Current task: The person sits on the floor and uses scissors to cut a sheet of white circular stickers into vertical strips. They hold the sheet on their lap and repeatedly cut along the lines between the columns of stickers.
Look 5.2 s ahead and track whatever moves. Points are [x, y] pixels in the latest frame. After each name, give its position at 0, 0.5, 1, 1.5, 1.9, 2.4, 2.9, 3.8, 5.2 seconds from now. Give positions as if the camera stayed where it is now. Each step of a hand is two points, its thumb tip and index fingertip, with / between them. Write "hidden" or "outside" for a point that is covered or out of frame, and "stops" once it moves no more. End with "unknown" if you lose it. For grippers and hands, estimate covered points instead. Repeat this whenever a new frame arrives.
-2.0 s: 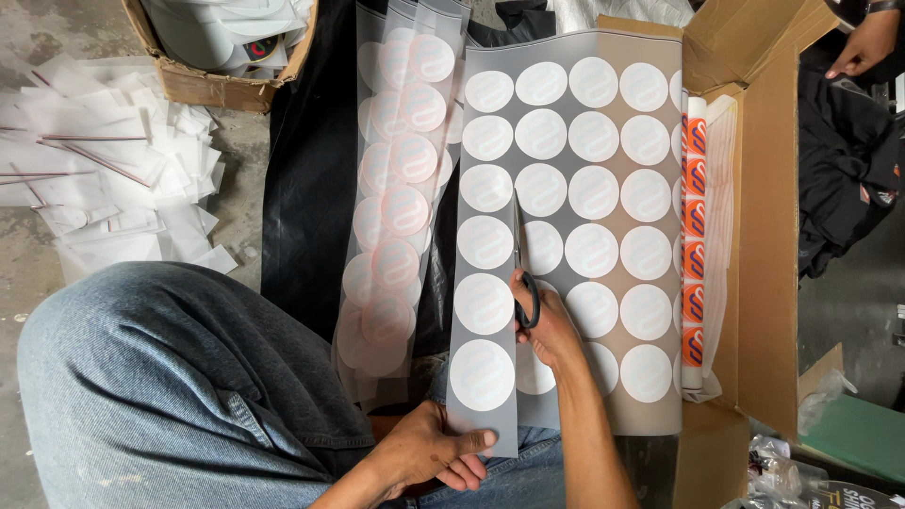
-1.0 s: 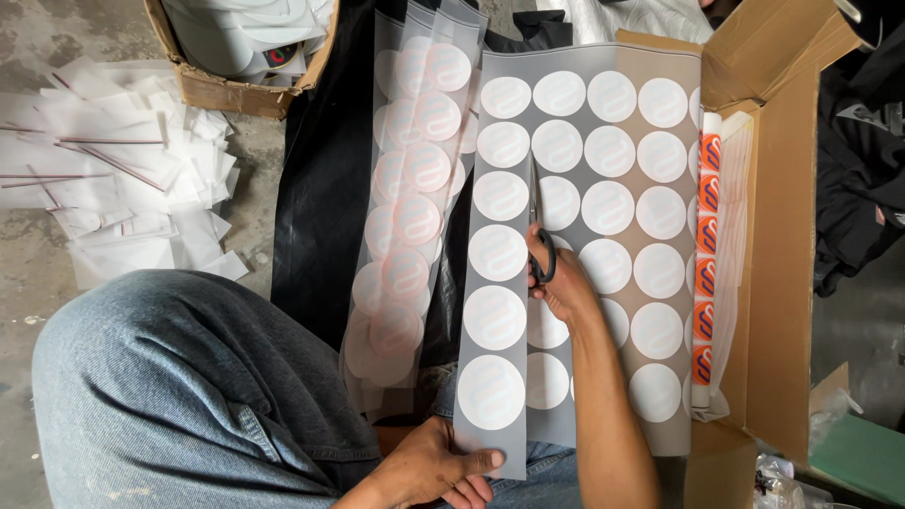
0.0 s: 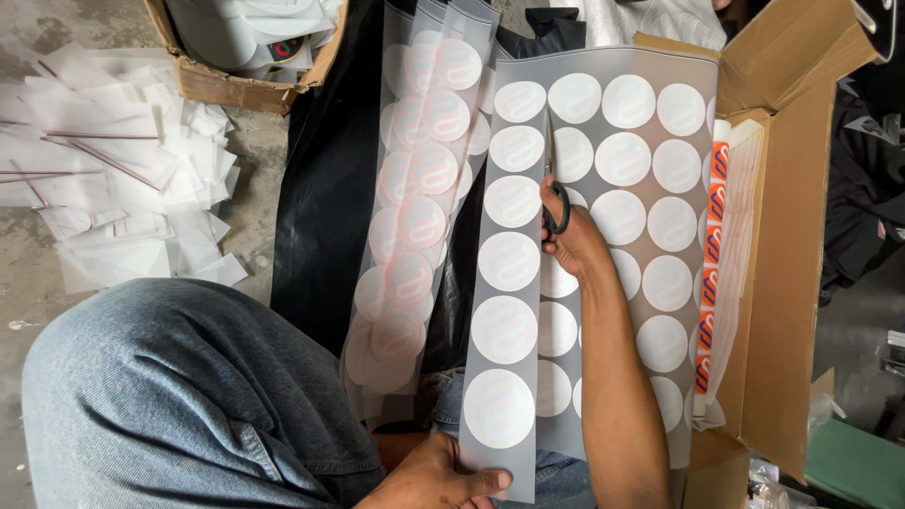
black-handled scissors: [552, 178] [552, 164] [555, 138] [622, 49] [757, 417] [647, 477] outside outside outside
sheet of white round stickers: [619, 240] [620, 237] [621, 230] [607, 239] [633, 262] [642, 284] [646, 299] [642, 316] [643, 321]
strip of round stickers: [509, 276] [510, 273] [511, 263] [448, 224] [418, 212] stops
left hand: [514, 485]/[500, 490] [511, 482]/[500, 488] [506, 479]/[516, 473] [463, 413]/[455, 434] [552, 436]/[490, 398] [569, 441]/[550, 446] [579, 469]/[561, 488] [562, 467]/[546, 487] [576, 478]/[558, 499]
right hand: [547, 180]/[544, 220] [547, 163]/[545, 199] [550, 137]/[545, 182] [619, 40]/[603, 86] [803, 481]/[690, 429] unknown

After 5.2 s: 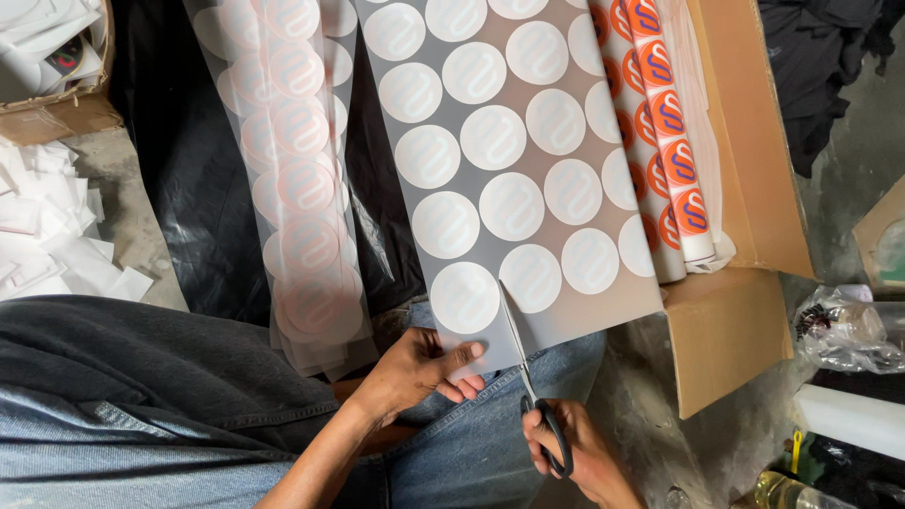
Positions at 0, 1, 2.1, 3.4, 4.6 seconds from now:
black-handled scissors: [530, 393] [517, 323] [494, 252] [467, 174] [436, 104]
sheet of white round stickers: [509, 170] [477, 132] [465, 113] [460, 98] [460, 93]
strip of round stickers: hidden [373, 159] [347, 145] [336, 141] [338, 149]
left hand: [484, 354]/[484, 380] [470, 359]/[474, 384] [464, 364]/[466, 391] stops
right hand: [520, 419]/[534, 449] [508, 346]/[526, 373] [490, 266]/[499, 300] [463, 188]/[476, 220] [429, 111]/[453, 150]

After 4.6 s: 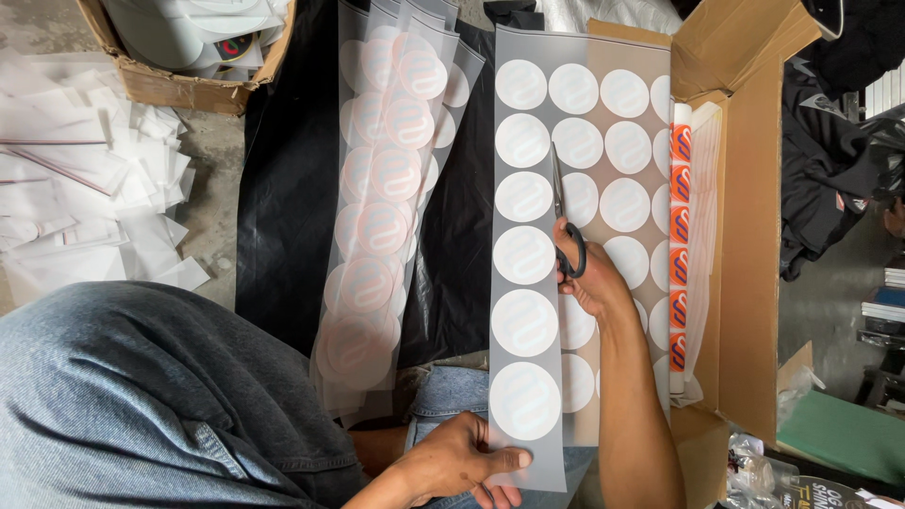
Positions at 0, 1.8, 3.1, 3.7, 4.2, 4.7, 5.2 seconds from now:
black-handled scissors: [561, 219] [564, 109] hidden hidden outside outside outside
sheet of white round stickers: [597, 226] [598, 218] [639, 273] [636, 304] [597, 303] [571, 296] [566, 290]
strip of round stickers: [523, 254] [524, 237] [397, 218] stops
left hand: [533, 465]/[523, 487] [509, 440]/[506, 445] [592, 426]/[567, 447] [565, 465]/[536, 485] [492, 471]/[479, 470] [484, 463]/[473, 469] [486, 465]/[473, 479]
right hand: [557, 224]/[557, 258] [550, 113]/[554, 155] unknown

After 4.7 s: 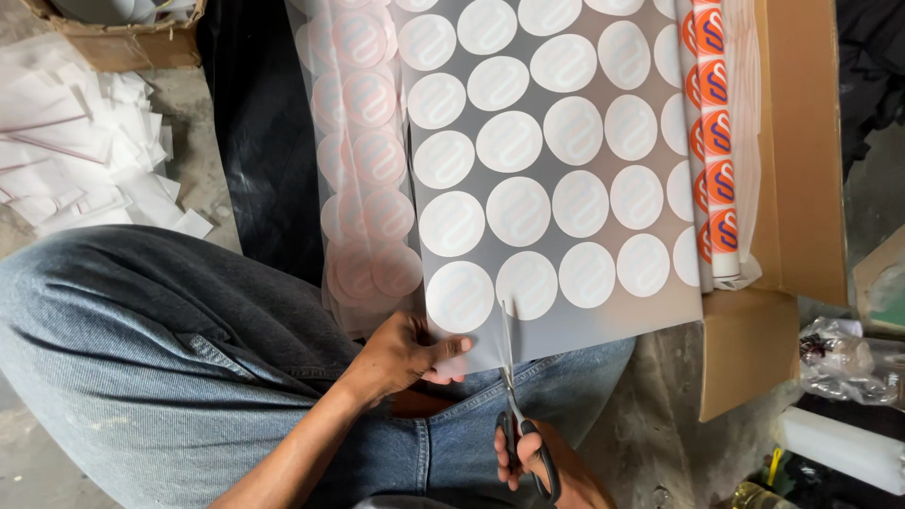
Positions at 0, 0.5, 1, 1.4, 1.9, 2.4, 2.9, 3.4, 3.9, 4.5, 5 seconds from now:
black-handled scissors: [513, 407] [516, 412] [515, 411] [516, 399] [513, 369] [511, 334] [504, 308] [494, 269] [492, 247] [480, 218] [474, 186]
sheet of white round stickers: [544, 170] [537, 164] [542, 167] [538, 161] [529, 139] [515, 123] [515, 124] [511, 119] [509, 116] [517, 116] [521, 111]
left hand: [473, 352]/[470, 362] [476, 353]/[471, 371] [475, 362]/[471, 375] [474, 363]/[471, 377] [474, 366]/[471, 381] [470, 368]/[467, 386] stops
right hand: [538, 433]/[499, 458] [503, 442]/[511, 472] [500, 442]/[508, 471] [503, 426]/[510, 459] [504, 383]/[505, 421] [505, 348]/[508, 387] [496, 322]/[506, 364] [486, 281]/[497, 321] [485, 261]/[495, 295] [475, 227]/[488, 270] [467, 195]/[482, 237]

